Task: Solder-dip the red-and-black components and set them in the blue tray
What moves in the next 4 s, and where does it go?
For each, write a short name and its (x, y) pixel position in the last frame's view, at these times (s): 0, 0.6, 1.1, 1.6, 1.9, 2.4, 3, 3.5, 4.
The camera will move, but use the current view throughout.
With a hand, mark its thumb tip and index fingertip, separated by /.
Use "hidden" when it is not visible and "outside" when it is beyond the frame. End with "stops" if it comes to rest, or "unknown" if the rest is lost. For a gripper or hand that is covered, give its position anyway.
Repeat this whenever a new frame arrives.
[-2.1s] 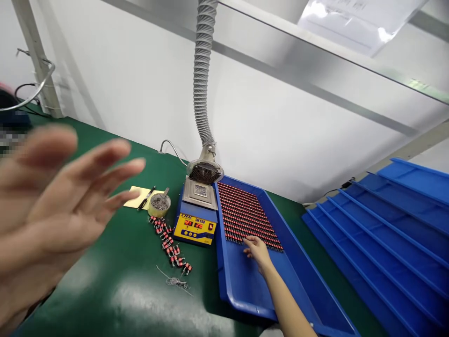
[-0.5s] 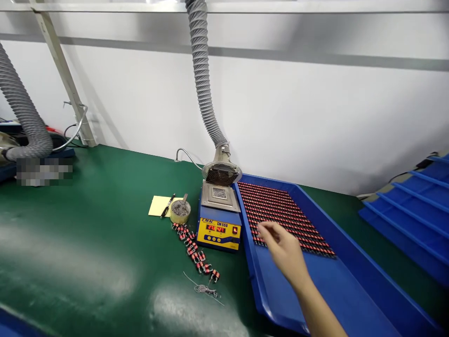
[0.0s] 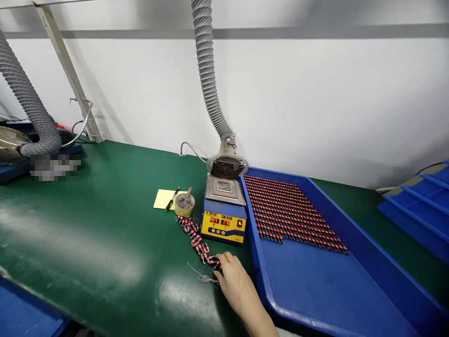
pair of red-and-black components: (217, 265) (213, 221) (222, 211) (210, 215) (208, 215) (214, 218) (215, 221) (215, 222) (203, 218)
right hand: (223, 270)/(214, 258) (210, 226)/(213, 216) (227, 208)/(225, 200) (210, 208)/(212, 206) (209, 212)/(210, 208) (228, 212)/(223, 205) (226, 213)/(220, 215) (222, 209)/(220, 220) (221, 214)/(219, 216)

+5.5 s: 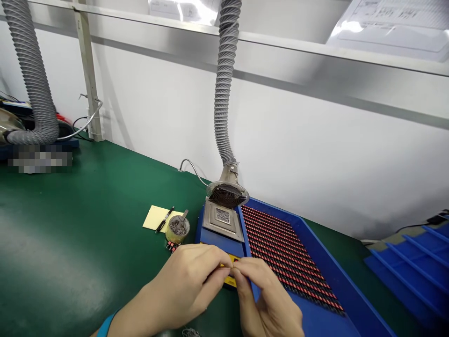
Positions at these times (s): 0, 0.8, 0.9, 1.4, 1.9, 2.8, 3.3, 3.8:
pair of red-and-black components: hidden hidden (207, 272) hidden hidden (211, 270) (218, 252) (208, 255)
left hand: (226, 265)/(231, 278) (223, 264)/(228, 281) (224, 265)/(227, 280) (226, 268)/(230, 284) (226, 267)/(229, 284) (232, 272)/(231, 285) (231, 263)/(233, 230) (218, 236)/(217, 242)
right hand: (237, 268)/(231, 273) (249, 268)/(240, 281) (238, 270)/(237, 268) (248, 263)/(241, 291) (245, 261)/(238, 290) (244, 270)/(241, 279) (232, 254)/(229, 245) (214, 253)/(215, 248)

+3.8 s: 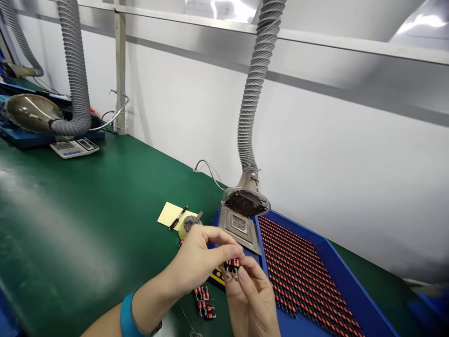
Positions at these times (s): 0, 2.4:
pair of red-and-black components: (232, 265) (252, 219)
right hand: (239, 264)/(239, 259) (250, 221)/(250, 220)

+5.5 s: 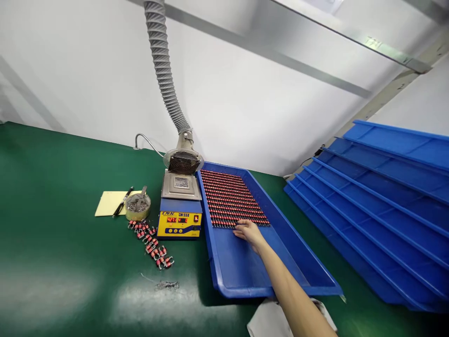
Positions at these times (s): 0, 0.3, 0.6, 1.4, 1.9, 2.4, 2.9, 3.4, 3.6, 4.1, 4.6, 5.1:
pair of red-and-black components: hidden hidden hidden (132, 238) (161, 214) (146, 212) (156, 211) (161, 232) (156, 225) (159, 226) (146, 221) (142, 220)
right hand: (237, 216)/(236, 216) (225, 205)/(228, 204) (193, 225)/(189, 225) (184, 206)/(179, 217) (166, 206)/(166, 202) (156, 209)/(159, 204) (176, 204)/(176, 198) (194, 197)/(194, 214) (176, 214)/(171, 211) (168, 212)/(166, 222) (170, 216)/(167, 220) (170, 217)/(170, 214)

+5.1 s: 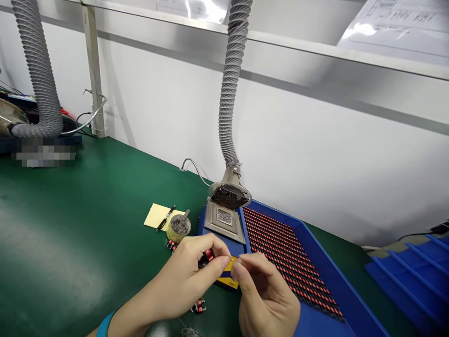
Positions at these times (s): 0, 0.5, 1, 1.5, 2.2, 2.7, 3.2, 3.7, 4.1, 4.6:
pair of red-and-black components: (208, 256) (205, 254) hidden hidden hidden hidden hidden hidden (216, 273) (215, 273)
left hand: (228, 255)/(229, 269) (228, 253)/(228, 266) (231, 265)/(237, 280) (235, 268)/(238, 284) (233, 267)/(239, 282) (232, 265)/(238, 280) (235, 268)/(239, 283) (236, 269)/(241, 283) (233, 267)/(237, 281) (233, 266)/(237, 280)
right hand: (233, 262)/(236, 260) (231, 275)/(227, 279) (257, 261)/(247, 289) (249, 260)/(243, 292) (257, 269)/(246, 289) (262, 269)/(248, 287) (245, 261)/(238, 283) (244, 263)/(238, 287) (243, 271)/(240, 271) (240, 271)/(241, 268)

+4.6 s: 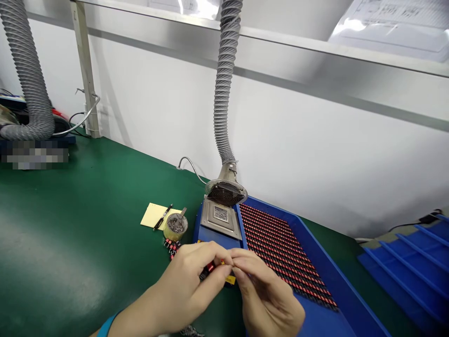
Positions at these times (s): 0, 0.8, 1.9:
pair of red-and-black components: (208, 270) hidden (216, 247)
left hand: (226, 261)/(230, 275) (227, 266)/(234, 280) (228, 255)/(231, 229)
right hand: (233, 266)/(233, 263) (239, 258)/(234, 286) (224, 249)/(220, 238)

